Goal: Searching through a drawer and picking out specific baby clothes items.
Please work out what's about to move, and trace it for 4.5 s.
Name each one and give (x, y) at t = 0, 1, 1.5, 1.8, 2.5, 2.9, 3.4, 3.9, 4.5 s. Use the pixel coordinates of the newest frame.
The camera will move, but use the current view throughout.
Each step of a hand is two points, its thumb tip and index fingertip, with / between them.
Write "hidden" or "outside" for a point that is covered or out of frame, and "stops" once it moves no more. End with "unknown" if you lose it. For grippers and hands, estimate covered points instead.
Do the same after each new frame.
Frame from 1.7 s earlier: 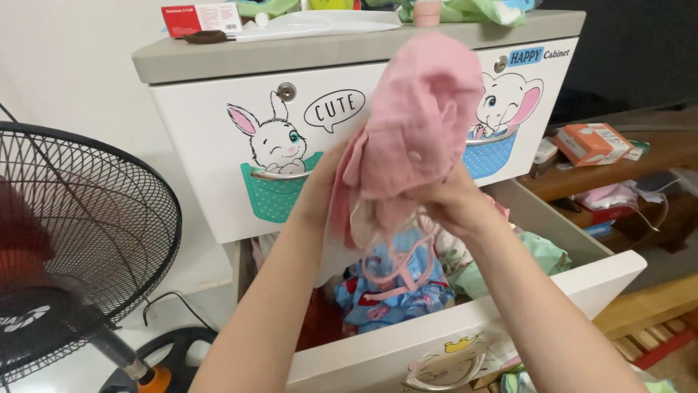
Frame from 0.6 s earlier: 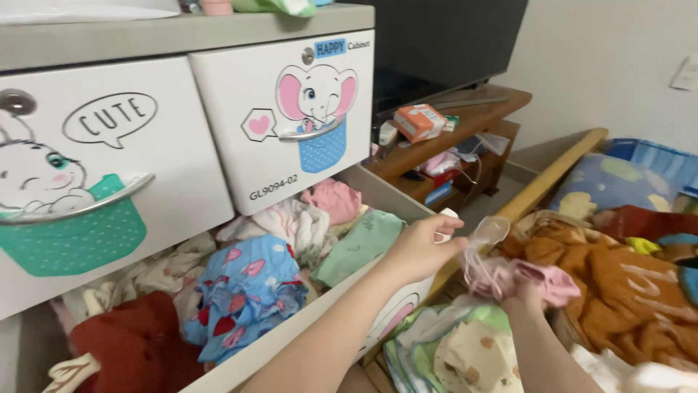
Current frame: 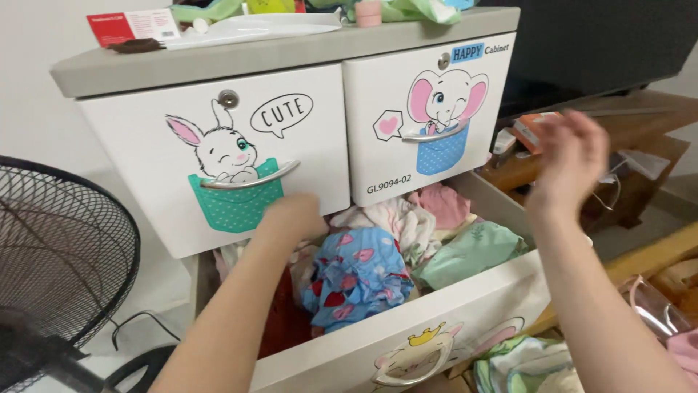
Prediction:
cream printed baby cloth: (267, 245) (267, 245) (283, 247) (281, 207) (246, 184) (259, 175) (223, 218) (245, 260) (250, 249)
left hand: (319, 226)/(309, 219) (250, 251)/(245, 234) (296, 267)/(287, 225) (263, 209)/(265, 217) (189, 165)/(161, 149) (274, 192)/(266, 177) (248, 177)/(261, 179) (261, 251)/(249, 242) (256, 233)/(240, 222)
right hand: (561, 127)/(569, 116) (300, 255)/(289, 254) (293, 249)/(296, 247) (289, 177)/(286, 189) (329, 144)/(317, 131) (338, 111)/(347, 84) (266, 200)/(250, 154) (291, 248)/(298, 250) (302, 261)/(293, 244)

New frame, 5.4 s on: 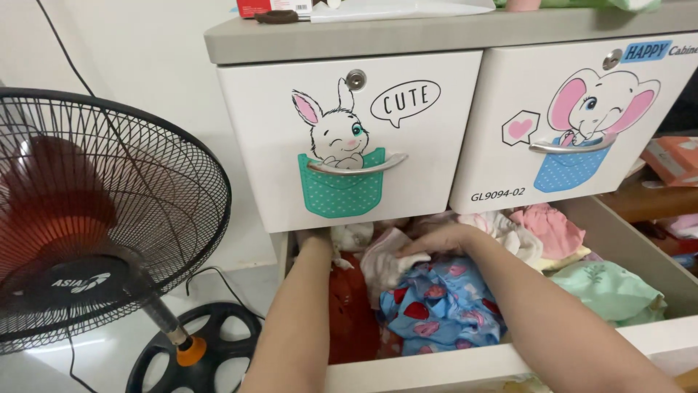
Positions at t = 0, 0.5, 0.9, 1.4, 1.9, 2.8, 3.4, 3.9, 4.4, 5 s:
rust-red hat with antlers: (349, 314) (334, 326) (347, 300) (340, 279) (455, 224) (381, 228) (361, 230) (361, 230) hidden hidden
small white cloth with pink trim: (387, 264) (370, 316) (351, 285) stops
left hand: (349, 250)/(336, 243) (334, 305)/(313, 265) (329, 298)/(324, 271) (314, 274)/(331, 251) (346, 261)/(339, 232) (324, 212)/(320, 203) (320, 206)/(310, 199) (329, 227)/(324, 215) (333, 256)/(329, 228) (336, 253)/(330, 223)
right hand: (399, 256)/(399, 251) (366, 307)/(345, 308) (387, 292)/(376, 285) (353, 257)/(332, 233) (461, 172)/(426, 174) (434, 187)/(426, 189) (398, 182)/(386, 184) (391, 186)/(378, 185) (361, 204)/(358, 206) (345, 211)/(349, 197)

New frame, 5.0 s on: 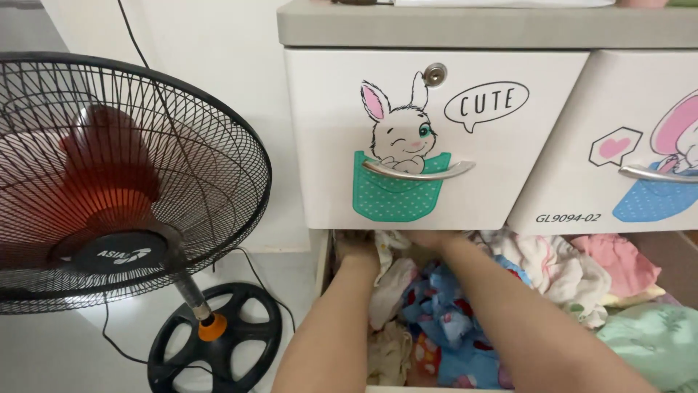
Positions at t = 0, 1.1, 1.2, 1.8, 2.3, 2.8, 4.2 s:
blue strawberry-print garment: (449, 322) (495, 332) (493, 336) (502, 335) (518, 339) (516, 346) (503, 340)
small white cloth with pink trim: (390, 291) (390, 291) (390, 291) (411, 281) (383, 321) (404, 312) hidden
left hand: (372, 256)/(369, 223) (391, 263)/(387, 243) (421, 278)/(415, 263) (408, 253)/(403, 250) (417, 326)/(412, 313) (442, 288)/(433, 270) (449, 297)/(460, 273)
right hand: (391, 216)/(395, 201) (446, 283)/(428, 248) (475, 320)/(453, 267) (532, 340)/(517, 335) (544, 329)/(561, 358) (527, 356)/(493, 347) (526, 373)/(516, 373)

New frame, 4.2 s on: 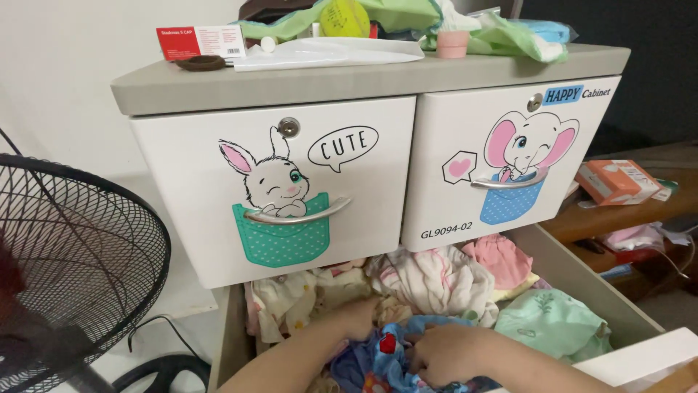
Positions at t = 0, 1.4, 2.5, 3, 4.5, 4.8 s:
left hand: (368, 321)/(377, 295) (396, 311)/(383, 309) (401, 303)/(396, 299) (318, 227)/(329, 228) (340, 304)/(351, 286) (351, 313)/(358, 284)
right hand: (429, 380)/(424, 382) (427, 375)/(425, 376) (427, 375)/(423, 378) (432, 372)/(427, 372) (386, 336)/(372, 325) (373, 293)/(375, 288)

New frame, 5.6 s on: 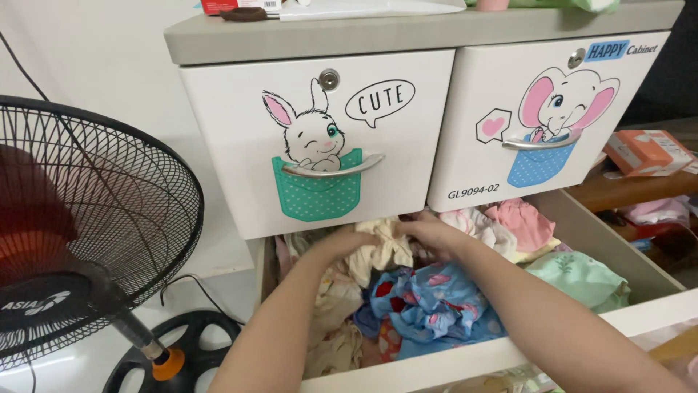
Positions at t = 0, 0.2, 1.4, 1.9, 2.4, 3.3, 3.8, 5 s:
pale yellow baby pants: (378, 249) (379, 253) (357, 242) (383, 228) (377, 231) (343, 237) (387, 238) (443, 299)
pale yellow shirt with peach trim: (336, 300) (336, 300) (336, 300) (336, 300) (336, 300) (336, 300) (336, 300) (347, 267)
left hand: (378, 244)/(371, 229) (364, 245)/(365, 244) (345, 203)/(352, 180) (345, 214)/(344, 166) (321, 194)/(362, 198) (321, 170)/(319, 171) (369, 210)/(369, 184) (334, 243)/(331, 239)
right hand: (393, 230)/(385, 219) (387, 240)/(385, 229) (389, 190)/(380, 234) (399, 194)/(374, 164) (421, 197)/(380, 171) (382, 212)/(347, 214) (391, 184)/(375, 184) (414, 289)/(397, 254)

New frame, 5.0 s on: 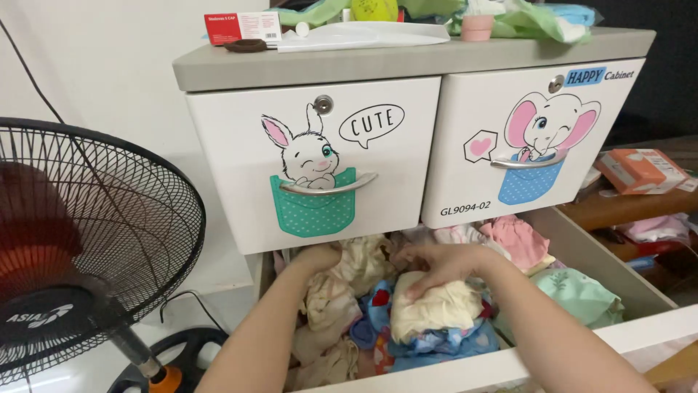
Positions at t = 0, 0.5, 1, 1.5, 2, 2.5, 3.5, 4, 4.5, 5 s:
pale yellow shirt with peach trim: (349, 278) (355, 276) (356, 254) (368, 256) (366, 260) (374, 260) (356, 250) (382, 208) (376, 223) (378, 193)
left hand: (336, 254)/(333, 250) (344, 267)/(334, 253) (375, 215)/(377, 194) (367, 219)/(354, 238) (346, 152)/(354, 189) (309, 167)/(293, 186) (353, 196)/(352, 154) (309, 188)/(322, 189) (369, 185)/(386, 181) (371, 179)/(390, 184)
right hand: (411, 299)/(397, 265) (412, 300)/(405, 287) (382, 237)/(380, 238) (412, 208)/(392, 168) (378, 216)/(386, 216) (417, 207)/(421, 210) (356, 191)/(369, 143) (391, 119)/(407, 125) (370, 87)/(389, 83) (384, 82)/(402, 72)

